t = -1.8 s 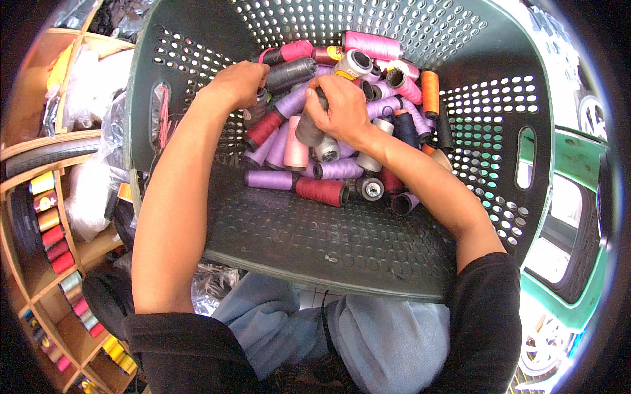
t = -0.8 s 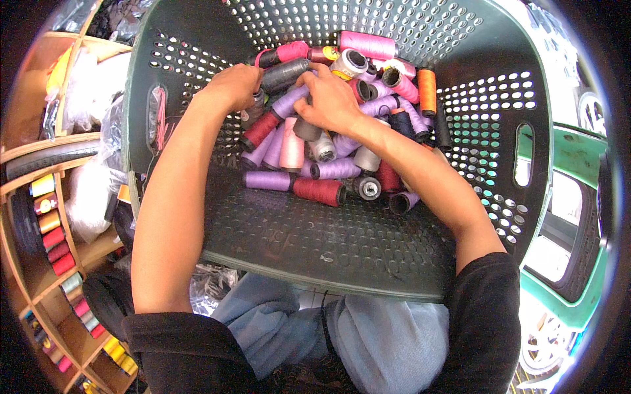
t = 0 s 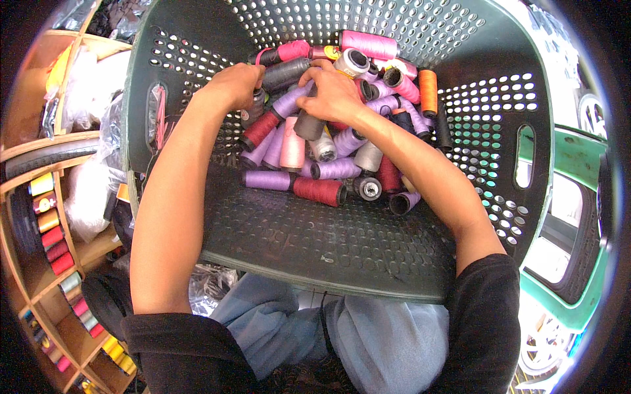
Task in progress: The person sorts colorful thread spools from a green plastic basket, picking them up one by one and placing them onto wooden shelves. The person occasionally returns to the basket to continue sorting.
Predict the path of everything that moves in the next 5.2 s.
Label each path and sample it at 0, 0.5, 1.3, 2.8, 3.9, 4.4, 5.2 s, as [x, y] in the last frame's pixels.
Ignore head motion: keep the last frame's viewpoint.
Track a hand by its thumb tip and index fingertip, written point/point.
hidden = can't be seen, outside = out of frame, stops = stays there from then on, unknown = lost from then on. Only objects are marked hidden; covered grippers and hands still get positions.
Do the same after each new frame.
wrapped gray spool with gold label: [286, 74] [285, 76] [291, 74] [384, 141] [364, 142] [363, 144] [366, 122]
wrapped dark spool with red-and-white label: [252, 107] [252, 105] [268, 82] [276, 106] [266, 125] [266, 124] [314, 94]
left hand: [244, 99]/[253, 85] [243, 104]/[247, 88] [260, 72]/[260, 51] [317, 74]/[310, 48] [308, 92]/[295, 77] [307, 93]/[292, 78] [296, 114]/[319, 82]
right hand: [302, 103]/[305, 82] [302, 95]/[306, 64] [293, 85]/[313, 58] [406, 162]/[397, 126] [379, 160]/[363, 121] [374, 163]/[364, 123] [369, 142]/[361, 100]

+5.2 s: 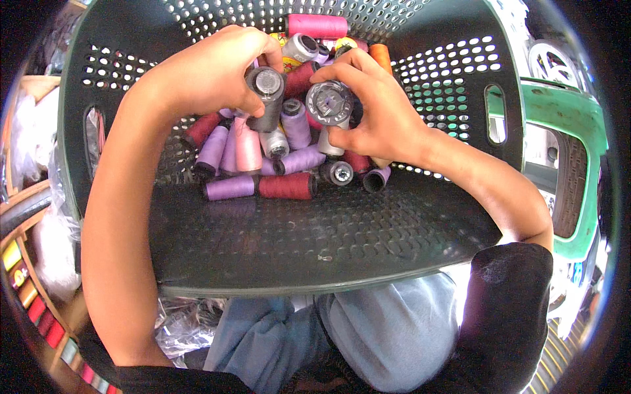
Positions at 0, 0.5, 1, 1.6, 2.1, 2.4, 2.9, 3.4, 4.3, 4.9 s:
wrapped gray spool with gold label: [329, 103] [328, 100] [324, 113] [352, 132] [351, 137] stops
wrapped dark spool with red-and-white label: [264, 85] [272, 80] [276, 53] [233, 115] [227, 117] [227, 118] [225, 120] [227, 122] [220, 124] [219, 125]
left hand: [248, 110]/[268, 71] [262, 92]/[276, 58] [281, 74]/[302, 40] [277, 72]/[279, 54] [274, 75]/[275, 58] [284, 72]/[274, 53] [281, 72]/[272, 51] [291, 79]/[278, 63] [296, 107]/[271, 70] [296, 106]/[272, 64]
right hand: [333, 125]/[318, 81] [334, 122]/[320, 76] [324, 106]/[325, 70] [350, 86]/[305, 95] [349, 86]/[301, 102] [348, 86]/[300, 102] [348, 87]/[299, 105] [346, 87]/[301, 108] [344, 89]/[303, 102] [344, 87]/[301, 106]

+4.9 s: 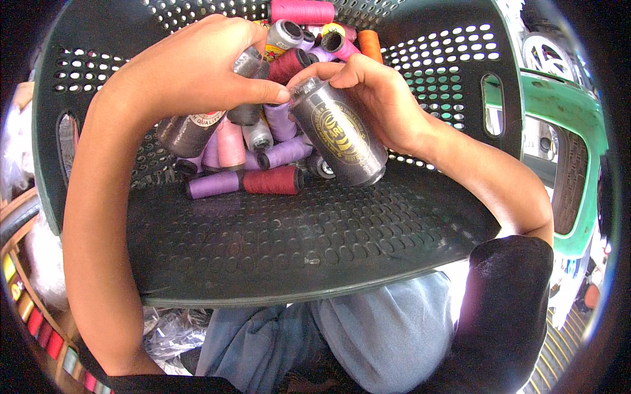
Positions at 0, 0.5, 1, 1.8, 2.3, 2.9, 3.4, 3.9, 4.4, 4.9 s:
wrapped gray spool with gold label: [338, 132] [344, 137] [345, 146] [346, 50] [325, 82] [323, 102] [320, 114] [331, 116] [326, 104] [328, 103]
wrapped dark spool with red-and-white label: [195, 122] [194, 121] [182, 114] [177, 110] [181, 116] stops
left hand: [277, 98]/[251, 53] [269, 89]/[248, 56] [248, 79]/[233, 48] [244, 67]/[225, 47] [245, 73]/[232, 48] [244, 77]/[239, 37] [242, 76]/[239, 38] [245, 78]/[240, 42] [246, 80]/[237, 48] [249, 76]/[241, 48]
right hand: [330, 75]/[283, 97] [321, 82]/[293, 107] [304, 133]/[326, 113] [338, 60]/[365, 26] [303, 104]/[320, 47] [293, 148]/[298, 94] [291, 166]/[301, 97] [294, 125]/[319, 71] [306, 125]/[327, 75] [302, 123]/[330, 73]

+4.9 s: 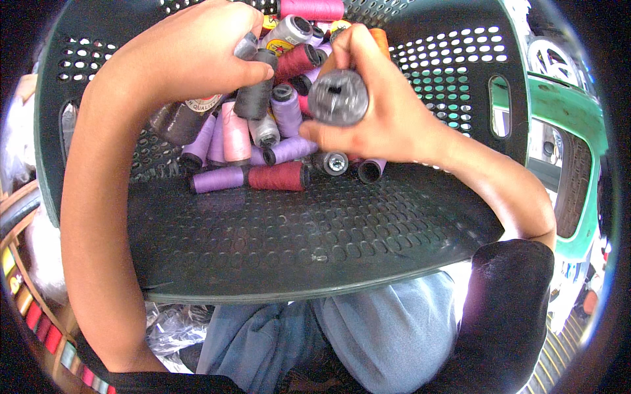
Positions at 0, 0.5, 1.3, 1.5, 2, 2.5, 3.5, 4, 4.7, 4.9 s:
wrapped gray spool with gold label: [338, 98] [354, 113] [356, 100] [355, 101] [349, 105] [368, 62] [360, 124] [315, 106] [217, 80] [222, 84]
wrapped dark spool with red-and-white label: [191, 110] [189, 110] [188, 109] [190, 109] [190, 109] [187, 111] [240, 111] [189, 95] [184, 114] [187, 119]
left hand: [259, 69]/[250, 41] [258, 69]/[248, 41] [254, 74]/[245, 42] [254, 70]/[247, 36] [252, 73]/[247, 39] [251, 72]/[246, 39] [275, 69]/[268, 26] [260, 81]/[257, 59] [200, 110]/[189, 78] [202, 121]/[191, 87]
right hand: [311, 118]/[341, 68] [317, 87]/[331, 60] [311, 86]/[331, 57] [317, 78]/[338, 55] [305, 99]/[337, 62] [355, 2]/[352, 20] [319, 127]/[342, 79] [306, 91]/[322, 73] [472, 354]/[476, 320] [462, 323]/[463, 295]

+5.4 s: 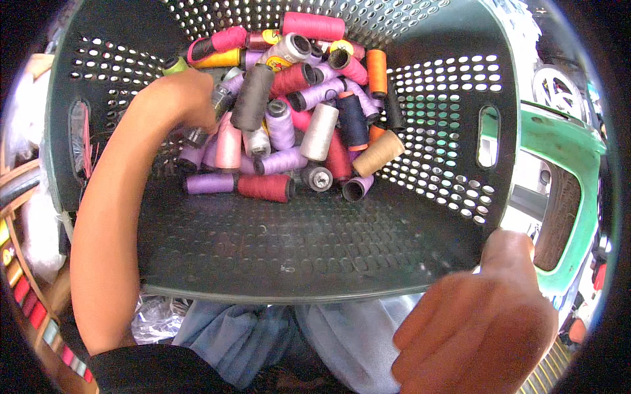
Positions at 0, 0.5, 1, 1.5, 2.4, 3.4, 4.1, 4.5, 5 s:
wrapped dark spool with red-and-white label: [195, 135] hidden hidden hidden hidden hidden [203, 127] [201, 149] [220, 137]
light gray thread spool: [319, 132] [319, 132] [319, 132] [329, 134] [379, 185] stops
lavender thread spool: [317, 95] [317, 95] [317, 95] [317, 95] [317, 95] [320, 95] [380, 114] [385, 108] [339, 83]
left hand: [210, 134]/[194, 107] [267, 110]/[261, 87] [272, 107]/[272, 79] [272, 110]/[267, 85] [269, 109]/[262, 83] [261, 105]/[254, 81] [241, 106]/[250, 67] [230, 136]/[226, 105] [275, 106]/[293, 55]
right hand: [406, 314]/[413, 285] [364, 129]/[354, 113] [336, 187]/[320, 164] [335, 162]/[313, 138] [348, 147]/[336, 130] [334, 105]/[330, 98] [386, 118]/[389, 74] [404, 118]/[406, 97] [352, 93]/[345, 65]

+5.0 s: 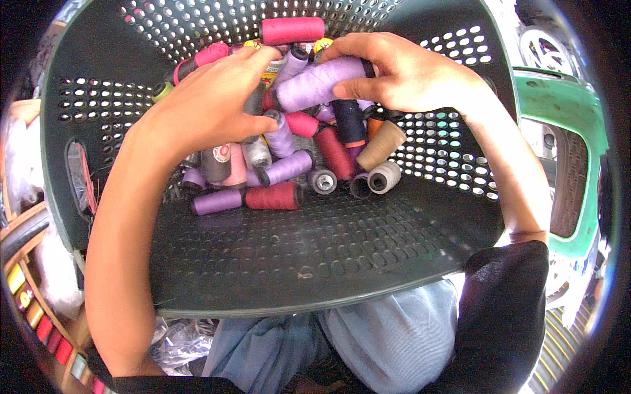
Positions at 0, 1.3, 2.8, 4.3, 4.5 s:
lavender thread spool: [321, 83] [260, 77] [248, 89] [250, 43] [252, 40]
lavender thread spool: [311, 74] [311, 74] [320, 72] [292, 49] [294, 52]
left hand: [265, 117]/[273, 62] [251, 93]/[250, 53] [272, 50]/[254, 52] [265, 63]/[269, 42] [267, 68]/[275, 33]
right hand: [339, 89]/[328, 62] [353, 106]/[307, 81] [336, 77]/[329, 69] [295, 58]/[309, 17] [292, 62]/[303, 30]

